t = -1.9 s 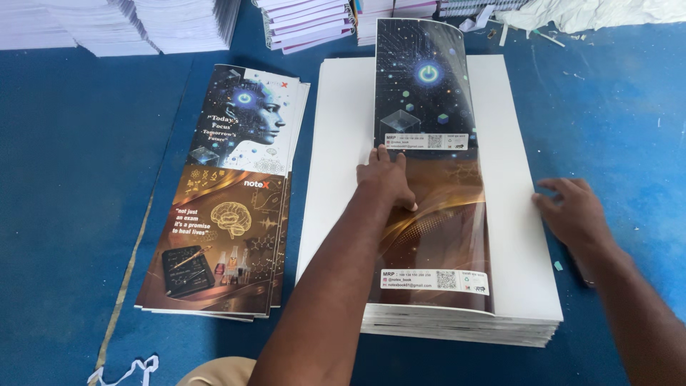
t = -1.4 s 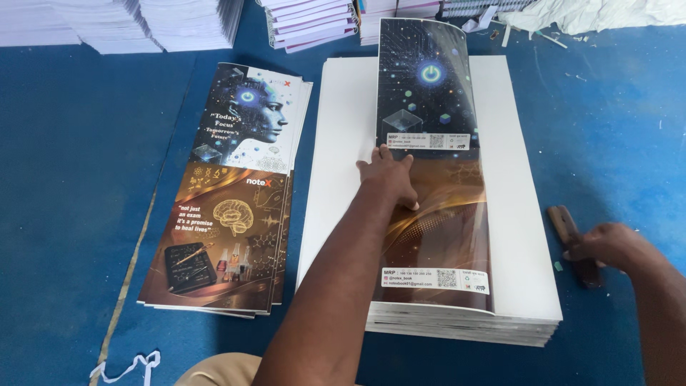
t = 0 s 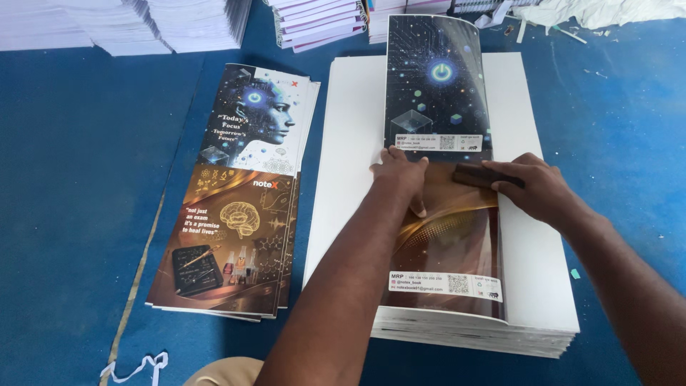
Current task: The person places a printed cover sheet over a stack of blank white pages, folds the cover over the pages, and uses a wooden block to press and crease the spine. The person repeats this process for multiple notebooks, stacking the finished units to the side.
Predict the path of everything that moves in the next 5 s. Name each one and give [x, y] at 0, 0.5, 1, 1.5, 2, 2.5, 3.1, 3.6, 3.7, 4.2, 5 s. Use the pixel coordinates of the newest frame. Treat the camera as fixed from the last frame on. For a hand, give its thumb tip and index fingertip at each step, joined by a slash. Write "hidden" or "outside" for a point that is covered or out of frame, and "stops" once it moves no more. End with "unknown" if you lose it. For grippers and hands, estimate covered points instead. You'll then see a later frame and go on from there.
dark wooden block: [489, 177] [486, 163] [486, 142] [486, 129] [484, 119] [484, 108] [485, 93] [486, 82] [487, 80] [485, 68] [484, 63]
right hand: [496, 187]/[485, 167] [493, 169]/[487, 152] [492, 150]/[484, 132] [490, 140]/[489, 121] [489, 130]/[491, 114] [490, 121]/[495, 106] [490, 106]/[495, 94] [490, 96]/[497, 84] [489, 94]/[497, 82] [487, 83]/[494, 69] [483, 76]/[493, 66]

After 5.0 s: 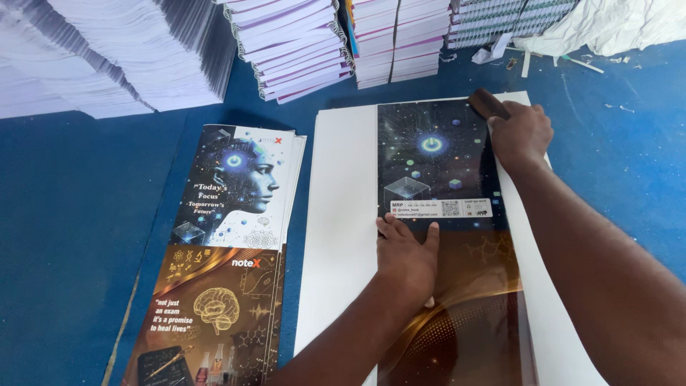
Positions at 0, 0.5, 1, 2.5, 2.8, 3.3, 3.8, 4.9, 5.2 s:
dark wooden block: [493, 110] [492, 113] [491, 130] [491, 167] [494, 175] [498, 184] [498, 196] [505, 230] [505, 239]
right hand: [492, 119]/[503, 107] [493, 123]/[503, 108] [493, 141]/[500, 123] [496, 178]/[496, 159] [496, 186]/[497, 165] [499, 196]/[499, 173] [499, 208]/[498, 186] [507, 241]/[504, 218] [508, 251]/[504, 226]

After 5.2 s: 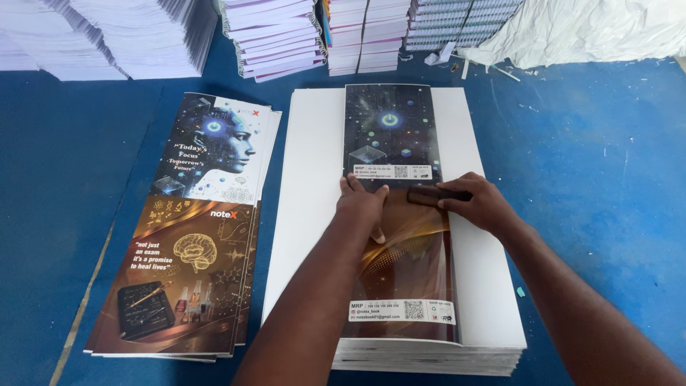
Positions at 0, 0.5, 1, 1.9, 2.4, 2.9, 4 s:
dark wooden block: [439, 197] [439, 205] [441, 211] [443, 227] [442, 238] [442, 247] [446, 273]
right hand: [441, 206]/[439, 187] [441, 213]/[438, 195] [442, 219]/[438, 203] [444, 234]/[440, 216] [445, 245]/[439, 226] [446, 254]/[440, 236] [448, 280]/[440, 261]

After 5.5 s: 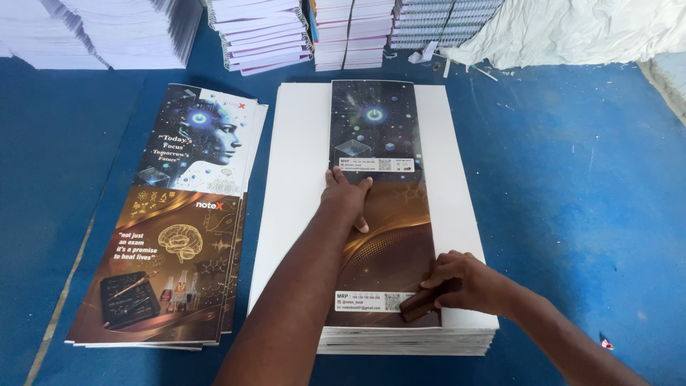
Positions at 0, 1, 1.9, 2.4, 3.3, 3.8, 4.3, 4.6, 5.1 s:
dark wooden block: [428, 299] [430, 321] [481, 238] [517, 241] [525, 256] stops
left hand: [363, 234]/[369, 176] [362, 235]/[369, 177] [364, 233]/[369, 175] [365, 233]/[370, 176] [366, 229]/[370, 176] [367, 230]/[368, 177] [367, 230]/[365, 181] [375, 226]/[375, 203] [447, 209]/[390, 175]
right hand: [435, 305]/[421, 286] [444, 328]/[427, 308] [479, 237]/[476, 232] [510, 234]/[511, 235] [474, 222]/[479, 219] [424, 231]/[441, 217] [425, 230]/[433, 213] [424, 229]/[425, 214] [458, 188]/[431, 199]

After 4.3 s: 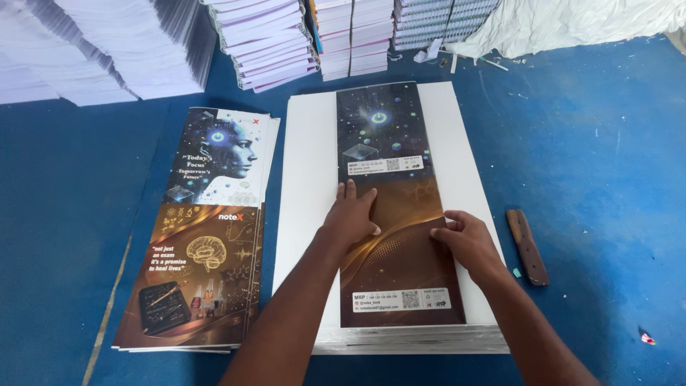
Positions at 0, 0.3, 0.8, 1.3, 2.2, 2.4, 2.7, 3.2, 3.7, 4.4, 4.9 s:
folded printed cover sheet: [389, 180] [387, 181] [389, 178] [382, 174] [352, 176] [345, 177] [324, 178] [282, 179] [224, 174] [191, 199] [196, 206]
left hand: [378, 235]/[373, 187] [386, 231]/[385, 208] [451, 209]/[396, 180] [443, 218]/[392, 171] [384, 197]/[356, 174] [368, 192]/[348, 174] [319, 192]/[313, 177] [256, 202]/[249, 169] [184, 216]/[183, 182] [137, 245]/[145, 220] [172, 265]/[156, 235]
right hand: [435, 231]/[444, 213] [434, 231]/[436, 216] [462, 187]/[438, 200] [466, 183]/[424, 198] [443, 202]/[416, 223] [442, 202]/[416, 224] [440, 203]/[416, 224] [436, 206]/[416, 225] [433, 208]/[417, 226] stops

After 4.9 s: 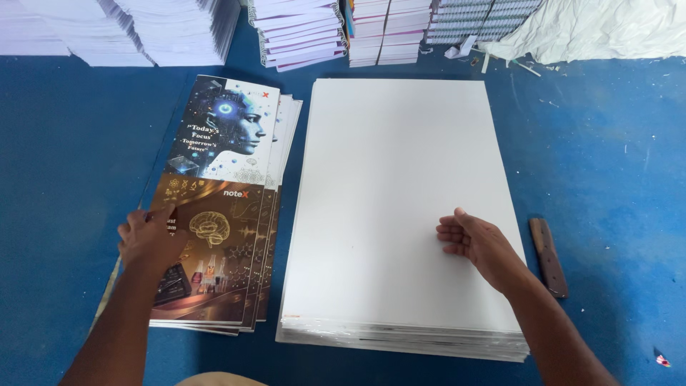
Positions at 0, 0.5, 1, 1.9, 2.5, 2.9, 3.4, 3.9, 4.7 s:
folded printed cover sheet: [212, 180] [212, 179] [232, 183] [242, 184] stops
left hand: [184, 237]/[170, 205] [188, 228]/[176, 197] [282, 222]/[270, 202] [336, 243]/[314, 212] [338, 245]/[314, 212] [338, 244]/[314, 211] [338, 244]/[314, 212] [297, 227]/[290, 221] [300, 230]/[294, 223]
right hand: [461, 210]/[442, 223] [459, 210]/[441, 223] [457, 210]/[441, 223] [448, 227]/[450, 224] [462, 234]/[520, 216] [462, 236]/[513, 230] [495, 223]/[524, 212] [508, 216]/[512, 214] [511, 220]/[512, 221]

